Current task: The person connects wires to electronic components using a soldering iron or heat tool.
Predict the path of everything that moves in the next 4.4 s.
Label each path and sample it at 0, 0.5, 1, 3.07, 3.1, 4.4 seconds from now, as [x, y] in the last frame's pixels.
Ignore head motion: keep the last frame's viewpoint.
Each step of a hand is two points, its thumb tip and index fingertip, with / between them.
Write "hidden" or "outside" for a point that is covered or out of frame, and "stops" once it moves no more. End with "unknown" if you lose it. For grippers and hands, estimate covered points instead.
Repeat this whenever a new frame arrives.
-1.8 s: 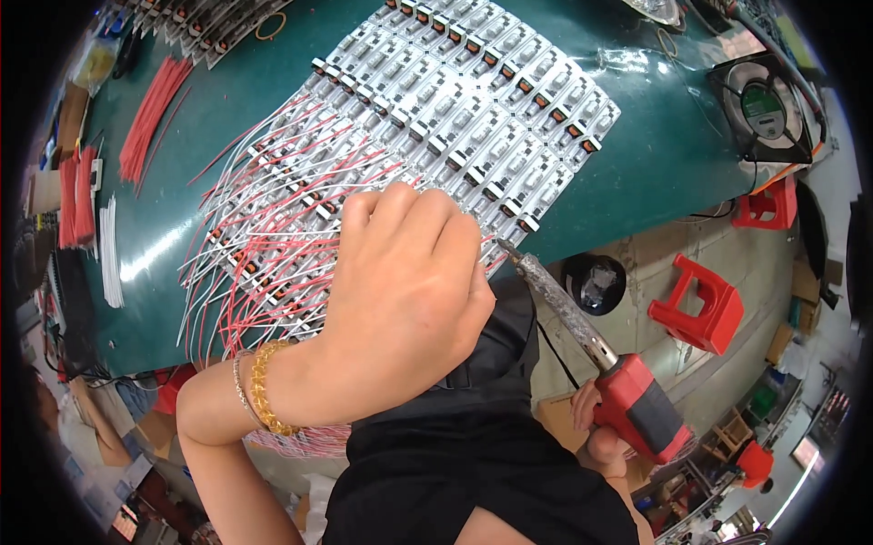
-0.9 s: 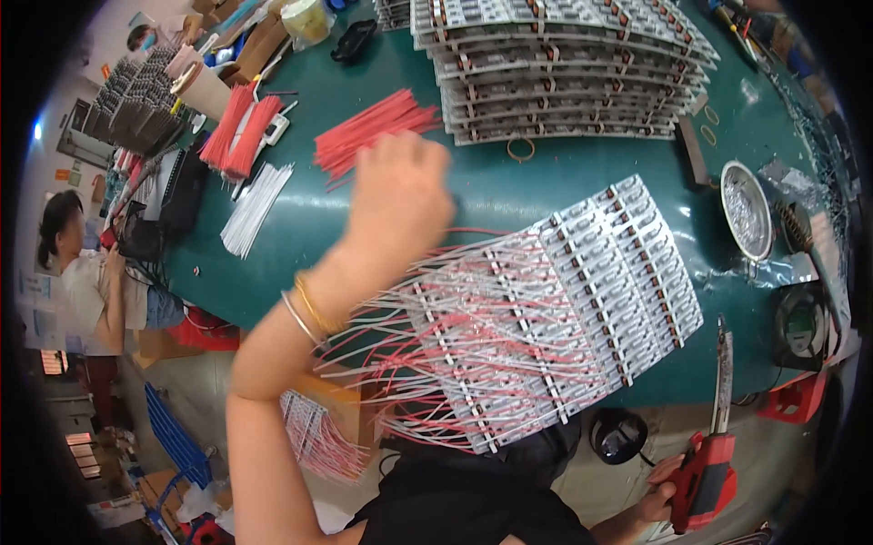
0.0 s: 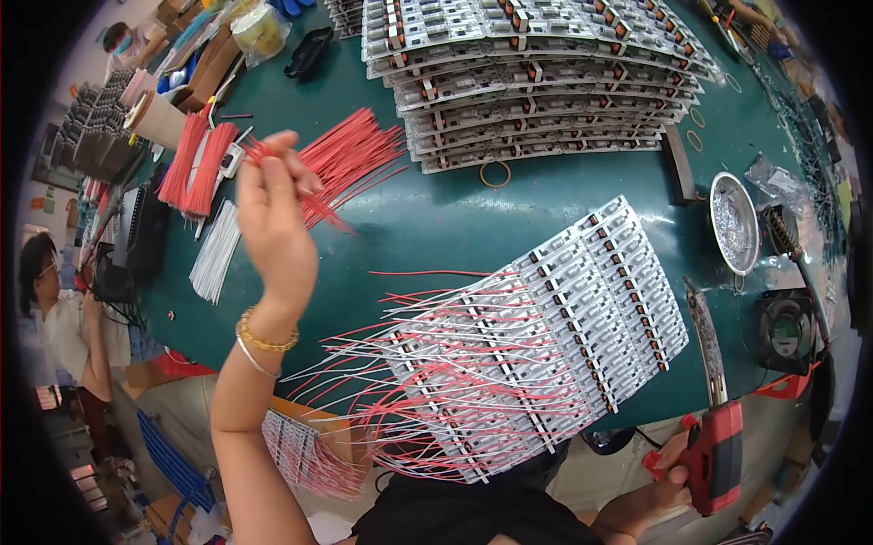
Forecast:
red soldering gun: [718, 426] [698, 386] [682, 339] [677, 367] [677, 366] [694, 388]
bunch of red wires: [300, 188] [516, 234] [525, 239] [550, 250] [550, 250] [558, 257]
left hand: [265, 151]/[291, 138] [553, 235]/[532, 233] [556, 238]/[537, 235] [572, 252]/[555, 247] [571, 252]/[557, 246] [583, 261]/[568, 256]
right hand: [699, 451]/[691, 424] [668, 457]/[676, 385] [678, 415]/[640, 415] [653, 434]/[655, 389] [655, 435]/[655, 390] [675, 447]/[664, 388]

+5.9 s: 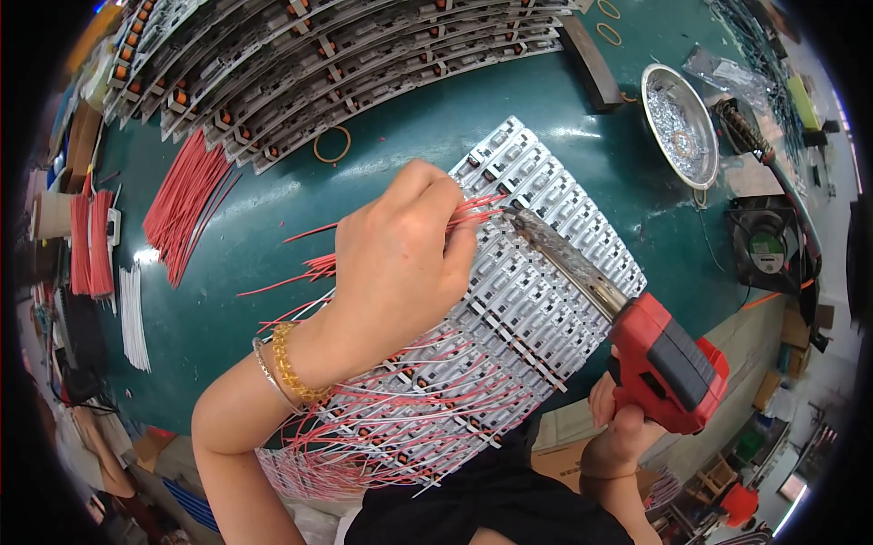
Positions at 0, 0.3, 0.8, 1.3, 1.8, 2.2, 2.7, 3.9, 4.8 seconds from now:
red soldering gun: [638, 326] [629, 321] [653, 347] [627, 348] [651, 359] [654, 365] [647, 360] [646, 378] [647, 379]
bunch of red wires: [447, 223] [446, 225] [467, 242] [463, 237] [456, 240] [477, 248] [476, 253] [494, 262] [489, 248]
left hand: [466, 219]/[449, 217] [463, 220]/[449, 219] [479, 240]/[465, 235] [472, 239]/[461, 234] [477, 240]/[469, 233] [484, 255]/[473, 247] [482, 254]/[472, 249] [498, 265]/[492, 257] [498, 263]/[487, 247]
right hand: [607, 415]/[619, 344] [628, 417]/[628, 348] [640, 433]/[620, 354] [588, 423]/[594, 380] [631, 440]/[624, 358] [640, 446]/[606, 413] [616, 432]/[611, 377] [625, 448]/[604, 413] [632, 450]/[610, 384]

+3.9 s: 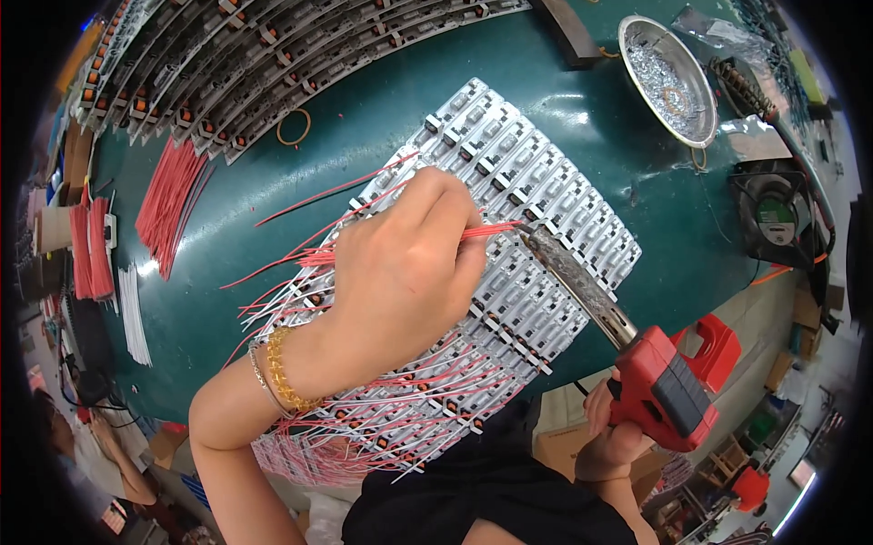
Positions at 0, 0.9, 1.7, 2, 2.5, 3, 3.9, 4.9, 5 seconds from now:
red soldering gun: [645, 360] [645, 360] [637, 369] [653, 376] [661, 379] [643, 387] [656, 398] stops
bunch of red wires: [462, 234] [454, 220] [477, 256] [486, 253] [500, 244] [483, 271] [509, 287] [505, 281] [512, 278]
left hand: [468, 237]/[459, 228] [466, 234]/[451, 219] [480, 246]/[473, 247] [478, 246]/[471, 249] [495, 254]/[479, 250] [485, 267]/[479, 267] [513, 275]/[507, 278] [513, 288]/[500, 283] [503, 282]/[494, 282]
right hand: [619, 438]/[601, 396] [626, 440]/[606, 366] [631, 442]/[603, 409] [616, 444]/[596, 412] [636, 453]/[617, 360] [624, 453]/[594, 441] [638, 468]/[619, 378] [630, 463]/[603, 442] [635, 461]/[603, 443]

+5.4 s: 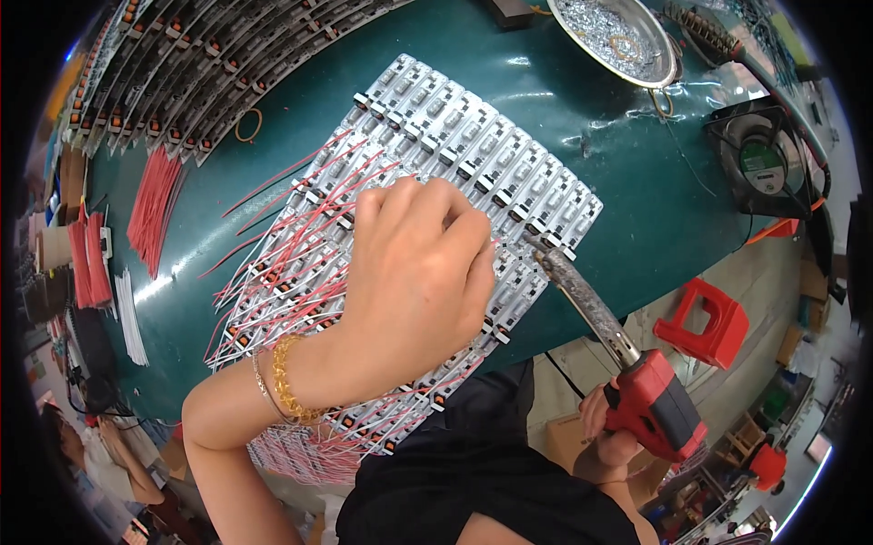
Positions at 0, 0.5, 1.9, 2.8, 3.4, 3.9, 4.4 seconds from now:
red soldering gun: [645, 379] [616, 391] [773, 217] [690, 370] [636, 380] [640, 391] [643, 395]
few red wires: hidden hidden hidden [416, 288] [458, 291] stops
left hand: [478, 252]/[473, 257] [474, 266]/[474, 261] [181, 217]/[170, 198] [402, 283]/[391, 281] [464, 281]/[458, 278] stops
right hand: [628, 452]/[600, 406] [582, 445]/[593, 408] [741, 281]/[737, 251] [658, 449]/[658, 353] [618, 457]/[596, 410] [594, 454]/[589, 427] [605, 455]/[590, 433]

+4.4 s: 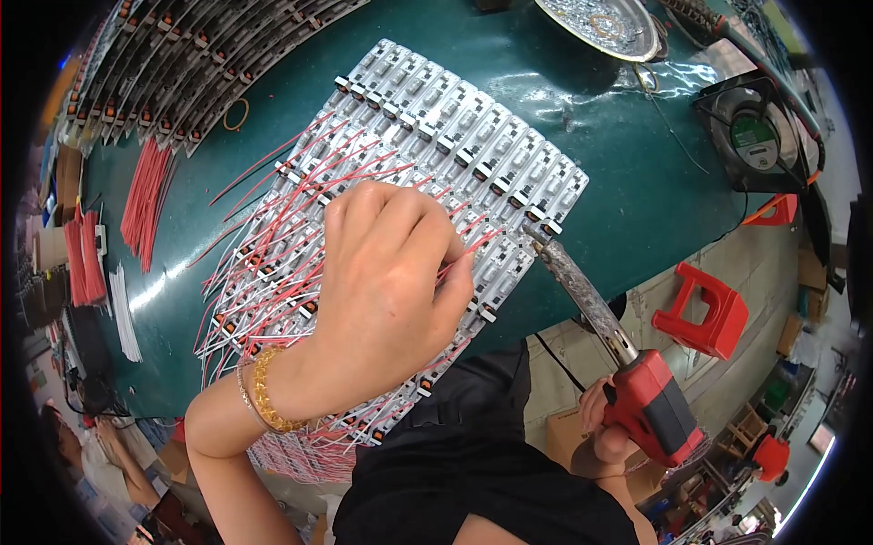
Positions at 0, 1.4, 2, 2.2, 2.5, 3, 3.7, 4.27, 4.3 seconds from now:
red soldering gun: [641, 380] [645, 376] [674, 335] [672, 351] [677, 350] [664, 356] [639, 384] [648, 395] [648, 395]
few red wires: [445, 271] [499, 246] hidden hidden hidden hidden hidden hidden hidden
single red wire: hidden hidden hidden hidden hidden [214, 201] [509, 268] stops
left hand: [447, 258]/[440, 260] [485, 252]/[473, 264] [175, 172]/[172, 173] [160, 178]/[155, 177] [168, 183]/[161, 178] [204, 220]/[200, 208] [490, 280]/[491, 268] stops
right hand: [604, 443]/[588, 423] [620, 441]/[597, 400] [652, 396]/[642, 332] [641, 409]/[635, 336] [651, 408]/[644, 345] [632, 421]/[625, 346] [623, 449]/[596, 428] [653, 428]/[609, 417] [638, 437]/[605, 405]

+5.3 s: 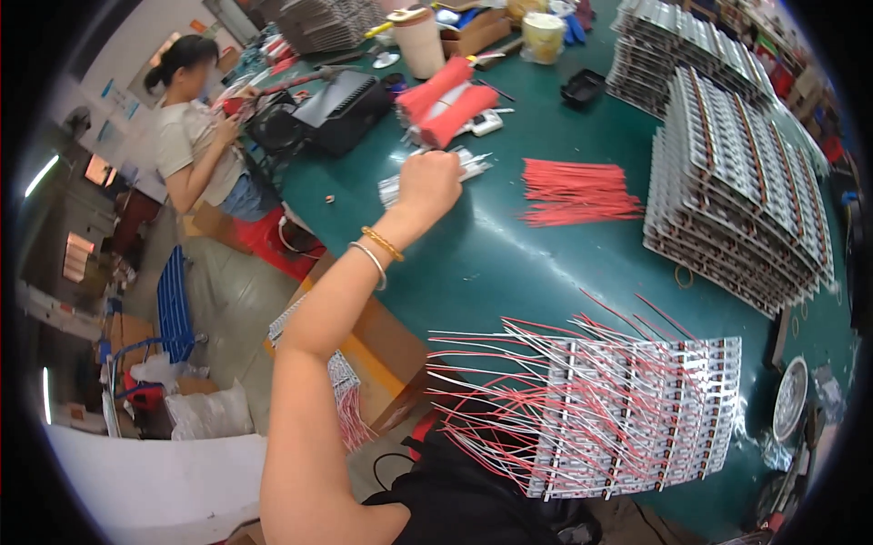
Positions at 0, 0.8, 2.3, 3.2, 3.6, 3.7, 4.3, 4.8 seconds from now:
red soldering gun: hidden [736, 532] [720, 448] [731, 460] [719, 456] [716, 457] [702, 469] [712, 468]
bunch of white wires: [461, 166] [606, 211] [673, 323] [675, 331] stops
left hand: [457, 170]/[446, 173] [615, 219]/[611, 229] [689, 334]/[677, 326] [694, 341]/[685, 332] stops
right hand: [698, 509]/[719, 485] outside/[724, 531] [689, 489]/[685, 481] [709, 502]/[701, 468] [700, 497]/[687, 476] [690, 497]/[684, 480] [655, 505]/[670, 488] [667, 500]/[670, 493]

